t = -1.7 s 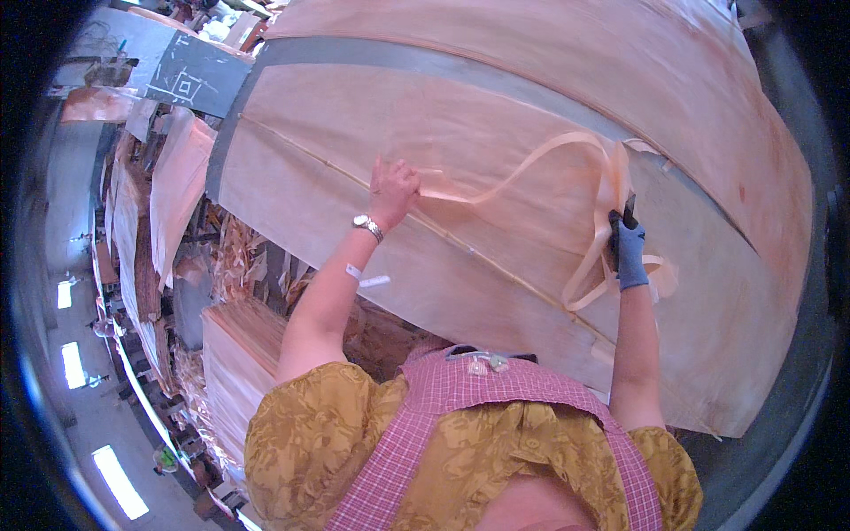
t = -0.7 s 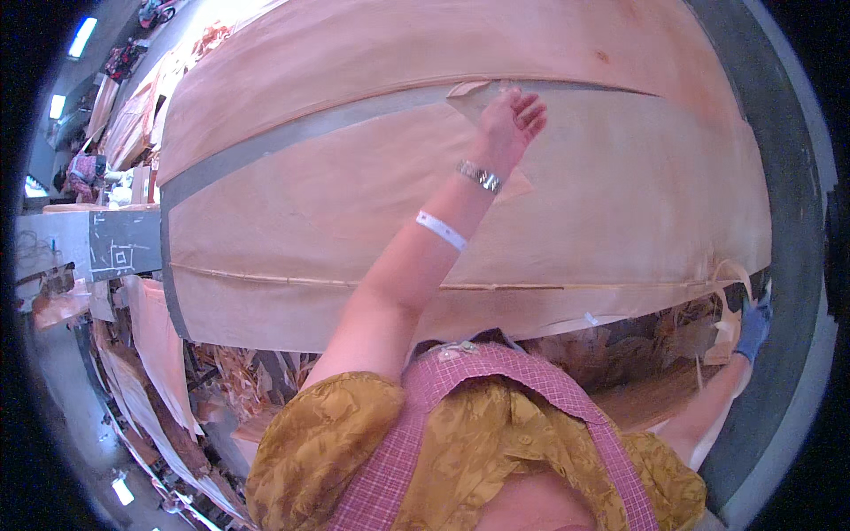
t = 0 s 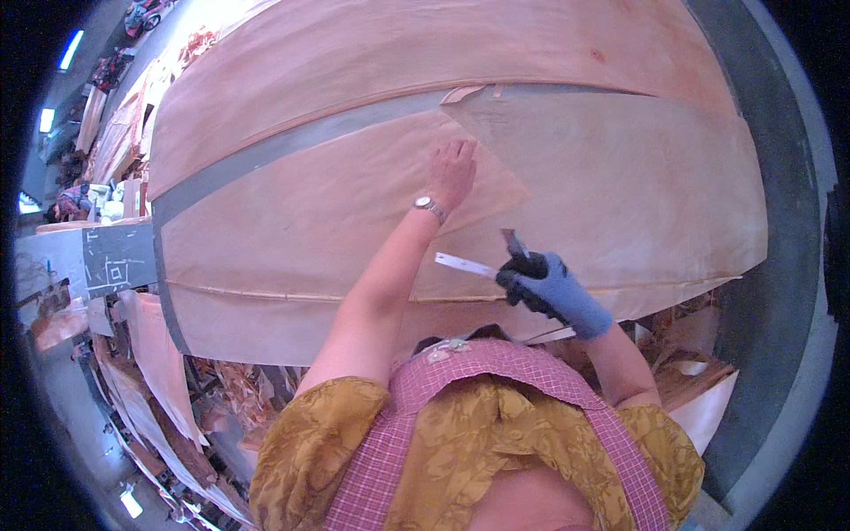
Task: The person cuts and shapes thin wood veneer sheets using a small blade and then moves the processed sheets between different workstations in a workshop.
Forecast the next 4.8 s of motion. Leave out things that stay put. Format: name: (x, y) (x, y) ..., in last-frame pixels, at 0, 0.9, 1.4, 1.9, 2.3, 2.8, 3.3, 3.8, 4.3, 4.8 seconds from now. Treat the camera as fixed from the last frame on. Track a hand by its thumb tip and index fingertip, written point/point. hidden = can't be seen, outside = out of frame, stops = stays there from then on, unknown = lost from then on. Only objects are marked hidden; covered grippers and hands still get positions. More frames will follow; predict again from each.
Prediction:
small blade knife: (514, 247) (500, 145) (555, 204) (512, 167) (272, 167) (281, 159) (347, 187) (395, 235) (410, 200) (388, 132)
large patched veneer sheet: (465, 232) (465, 232) (465, 232) (465, 232) (465, 232) (465, 232) (465, 232) (465, 232) (465, 232) (372, 243)
white tape strip: (465, 264) (471, 144) (529, 198) (488, 189) (376, 184) (276, 186) (323, 218) (359, 255) stops
left hand: (473, 158)/(469, 140) (456, 155)/(470, 132) (504, 200)/(520, 180) (450, 198)/(451, 178) (299, 197)/(253, 195) (303, 197)/(280, 178) (301, 198)/(281, 175) (355, 253)/(356, 227) (347, 144)/(347, 143) (351, 147)/(349, 137)
right hand: (508, 271)/(505, 278) (484, 155)/(481, 161) (538, 211)/(534, 216) (499, 188)/(498, 187) (278, 182)/(287, 178) (286, 176)/(298, 173) (341, 209)/(347, 210) (383, 255)/(405, 245) (404, 213)/(410, 206) (402, 136)/(397, 123)

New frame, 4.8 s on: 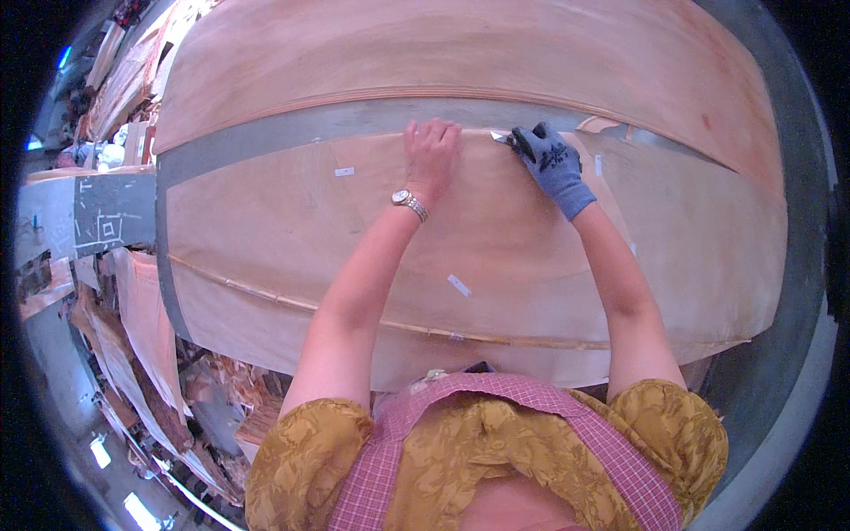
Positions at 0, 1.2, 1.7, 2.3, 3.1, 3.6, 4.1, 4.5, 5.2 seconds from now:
small blade knife: (505, 138) (500, 63) (504, 86) (678, 55) (489, 452) (343, 403) (251, 405) (218, 367) (181, 313)
long bamboo stick: (422, 331) (422, 331) (422, 331) (422, 331) (413, 309) (310, 313) (352, 394) (273, 352) (201, 226)
large patched veneer sheet: (452, 259) (457, 270) (461, 276) (460, 263) (394, 234) stops
wide veneer offcut: hidden (434, 99) (429, 90) (624, 12) (516, 393) (476, 353) (476, 353) (476, 353) hidden
left hand: (458, 145)/(458, 131) (474, 165)/(473, 168) (479, 202)/(479, 204) (470, 200)/(478, 180) (286, 297)/(283, 276) (254, 291)/(254, 282) (362, 433)/(358, 433) (306, 364)/(311, 368) (180, 210)/(184, 202)
right hand: (522, 149)/(518, 131) (506, 75)/(511, 63) (506, 122)/(510, 86) (693, 49)/(679, 55) (472, 446)/(491, 452) (336, 404)/(341, 398) (235, 406)/(237, 387) (211, 376)/(214, 358) (171, 309)/(182, 303)

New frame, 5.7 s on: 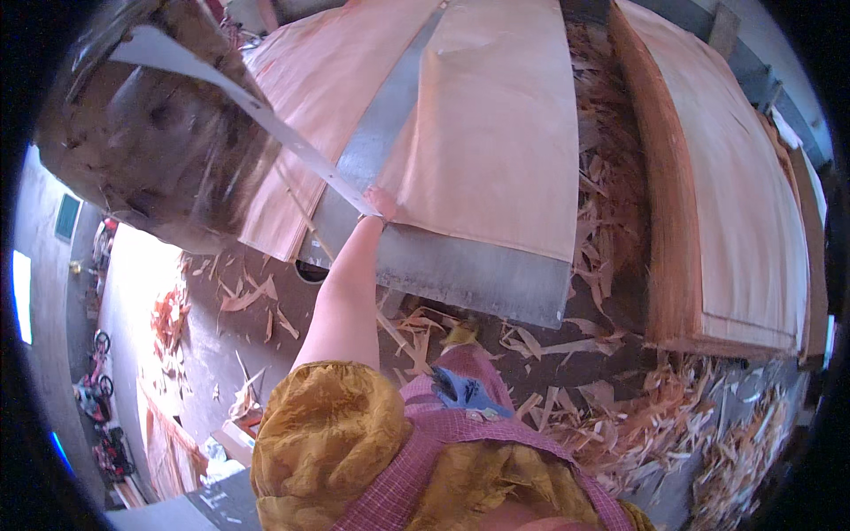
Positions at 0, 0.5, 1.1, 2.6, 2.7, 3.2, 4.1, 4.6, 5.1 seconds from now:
small blade knife: (440, 380) (422, 367) (421, 364) (517, 362) (519, 338) (547, 308) (591, 256) (758, 290) (804, 304)
long bamboo stick: (308, 223) (377, 328) (282, 173) (515, 266) (515, 265) (494, 279) hidden hidden hidden
large patched veneer sheet: (491, 133) (498, 129) (488, 143) (497, 103) (497, 105) (500, 105) (528, 108) (647, 155) (715, 176)
left hand: (386, 202)/(372, 190) (387, 201)/(370, 194) (393, 207)/(406, 223) (420, 142)/(413, 141) (412, 149)/(406, 149) (404, 176)/(400, 175) (474, 219)/(470, 223) (672, 270)/(673, 276) (669, 267)/(671, 272)
right hand: (433, 389)/(435, 364) (418, 389)/(423, 367) (414, 377)/(419, 361) (509, 366)/(525, 355) (509, 344)/(525, 333) (484, 389)/(498, 378) (586, 246)/(581, 250) (753, 289)/(748, 295) (800, 302)/(796, 305)

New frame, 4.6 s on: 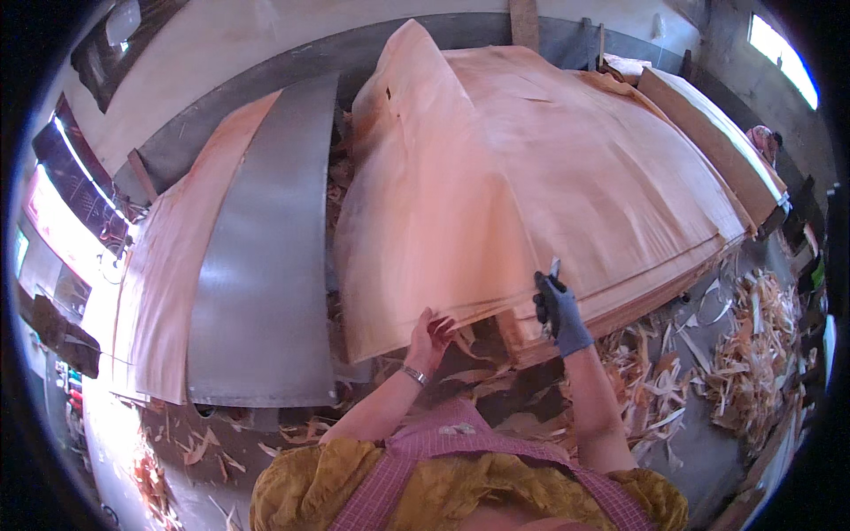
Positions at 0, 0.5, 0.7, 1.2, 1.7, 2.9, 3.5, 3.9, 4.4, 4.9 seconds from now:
small blade knife: (554, 271) (684, 217) (699, 219) (693, 222) (693, 228) (683, 252) (684, 249) (695, 279) (691, 266) (687, 260)
large patched veneer sheet: (432, 206) (549, 161) (570, 154) (590, 158) (586, 165) (569, 223) (592, 222) (586, 175) (600, 168) (605, 164)
left hand: (430, 313)/(442, 317) (465, 302)/(477, 303) (482, 295)/(488, 301) (515, 293)/(520, 298) (532, 305)/(534, 309) (526, 314)/(521, 317) (513, 322)/(513, 327) (611, 281)/(604, 268) stops
right hand: (542, 276)/(543, 285) (675, 221)/(673, 227) (693, 225)/(691, 230) (690, 226)/(691, 231) (689, 232)/(690, 238) (680, 250)/(680, 252) (680, 248)/(681, 248) (692, 276)/(693, 278) (689, 262)/(690, 268) (686, 258)/(686, 263)

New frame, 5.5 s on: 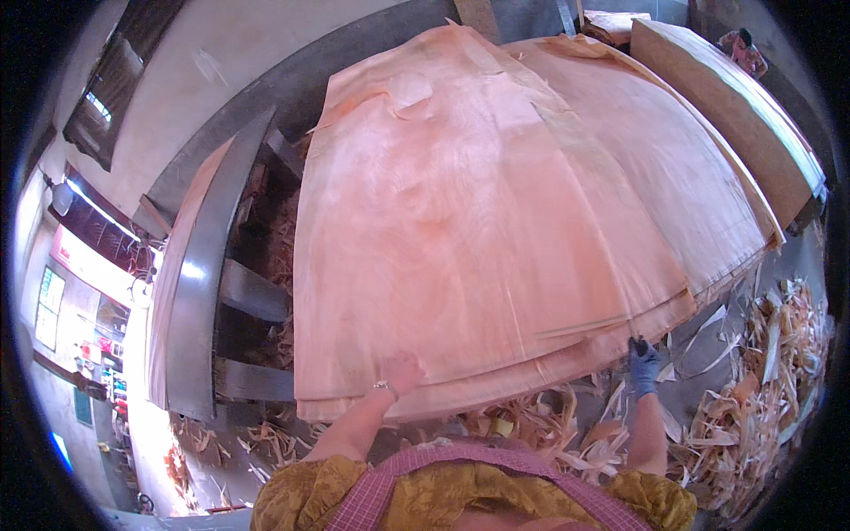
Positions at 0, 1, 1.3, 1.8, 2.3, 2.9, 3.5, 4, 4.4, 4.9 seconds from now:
small blade knife: (640, 345) (572, 413) (498, 439) (422, 376) (382, 353) (331, 400) (297, 415) (237, 440) (243, 479) (224, 459)
long bamboo stick: (632, 329) (466, 227) (370, 289) (326, 274) (294, 253) (262, 288) (258, 320) (198, 350) (202, 381) (182, 366)
large patched veneer sheet: (458, 212) (432, 196) stops
small curled veneer scrap: hidden (297, 137) (246, 178) (225, 194) (233, 185) (199, 219) hidden hidden hidden hidden
left hand: (423, 370)/(415, 361) (409, 385)/(405, 368) (374, 429)/(371, 415) (352, 445)/(350, 433) (321, 482)/(319, 478) (269, 470)/(269, 466) (227, 458)/(229, 456) (205, 430)/(208, 426) (208, 440)/(213, 440) (206, 441)/(210, 438)
right hand: (636, 342)/(639, 346) (566, 415)/(572, 412) (487, 440)/(499, 437) (411, 383)/(427, 387) (371, 357)/(386, 365) (321, 397)/(335, 404) (290, 413)/(303, 417) (232, 435)/(243, 442) (239, 475)/(247, 482) (219, 454)/(227, 459)

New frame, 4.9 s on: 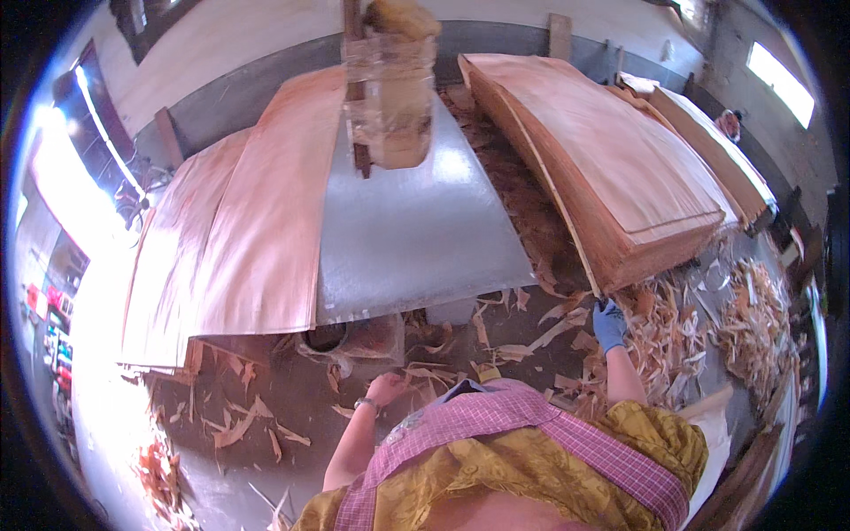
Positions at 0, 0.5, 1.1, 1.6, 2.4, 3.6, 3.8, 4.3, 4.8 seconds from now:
small blade knife: (603, 303) (439, 276) (290, 280) (287, 264) (181, 245) (442, 337) (461, 323) (536, 249) (508, 270)
long bamboo stick: (547, 179) (363, 177) (247, 244) (229, 228) (205, 247) hidden hidden hidden hidden
large reddish veneer sheet: (276, 206) (276, 206) (238, 234) (219, 231) (178, 231) (261, 233) (286, 218) (361, 163) (395, 157)
left hand: (403, 383)/(396, 382) (369, 343)/(375, 344) (253, 354)/(258, 366) (220, 336)/(223, 348) (205, 332)/(207, 337) (204, 390)/(213, 386) (224, 367)/(228, 365) (292, 294)/(296, 300) (335, 293)/(341, 298)
right hand: (594, 299)/(601, 304) (421, 280)/(425, 289) (287, 287)/(306, 262) (285, 267)/(298, 254) (176, 256)/(180, 251) (425, 343)/(430, 339) (447, 329)/(453, 325) (501, 255)/(514, 255) (499, 270)/(501, 280)

